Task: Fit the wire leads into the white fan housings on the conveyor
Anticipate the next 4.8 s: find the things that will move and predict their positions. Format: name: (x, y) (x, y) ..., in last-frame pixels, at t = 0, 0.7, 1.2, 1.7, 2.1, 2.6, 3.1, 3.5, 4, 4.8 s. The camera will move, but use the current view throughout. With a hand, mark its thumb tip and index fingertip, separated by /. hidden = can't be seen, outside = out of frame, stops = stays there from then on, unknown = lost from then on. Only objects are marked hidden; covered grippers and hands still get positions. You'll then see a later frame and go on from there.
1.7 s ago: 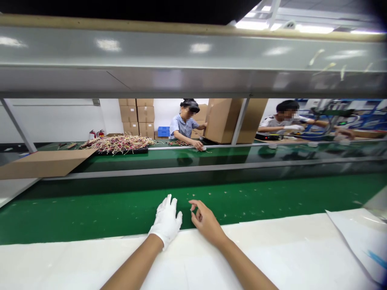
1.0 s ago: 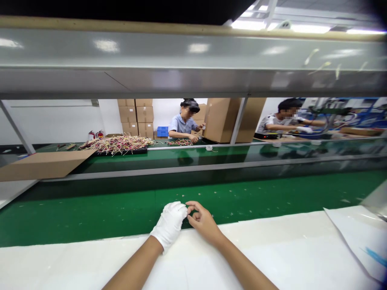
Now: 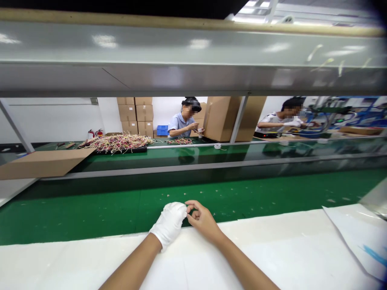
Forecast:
left hand: (186, 213)/(187, 217) (188, 213)/(187, 219) (185, 212)/(188, 213) (180, 211)/(179, 197) (180, 212)/(179, 198) (180, 213)/(179, 199) (181, 212)/(179, 200) (181, 213)/(180, 201) stops
right hand: (188, 216)/(186, 206) (189, 217)/(187, 209) (187, 214)/(185, 206) (187, 214)/(185, 202) (193, 205)/(191, 213) (184, 215)/(184, 226) (188, 215)/(184, 208) (187, 215)/(184, 208) (186, 218)/(183, 210) (185, 218)/(182, 215)

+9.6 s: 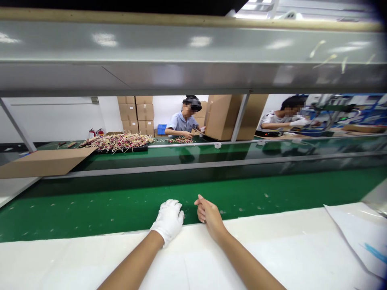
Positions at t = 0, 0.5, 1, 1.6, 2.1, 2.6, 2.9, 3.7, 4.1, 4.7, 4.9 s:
right hand: (199, 195)/(198, 205) (192, 201)/(194, 199) (192, 202)/(194, 199) (192, 203)/(194, 200) (192, 202)/(193, 200) (192, 202)/(194, 200) (191, 202)/(193, 200) (191, 202)/(193, 200) (191, 205)/(193, 201) stops

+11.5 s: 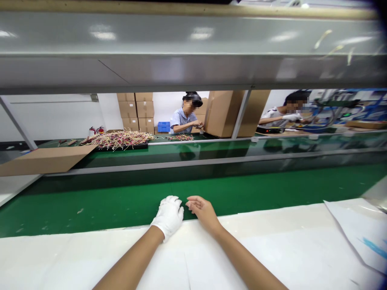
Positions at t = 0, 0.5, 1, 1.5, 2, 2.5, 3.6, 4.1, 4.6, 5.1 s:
right hand: (188, 203)/(188, 200) (188, 202)/(187, 203) (190, 204)/(187, 202) (190, 202)/(186, 201) (190, 203)/(186, 202) (189, 204)/(187, 204) (189, 206)/(186, 208) stops

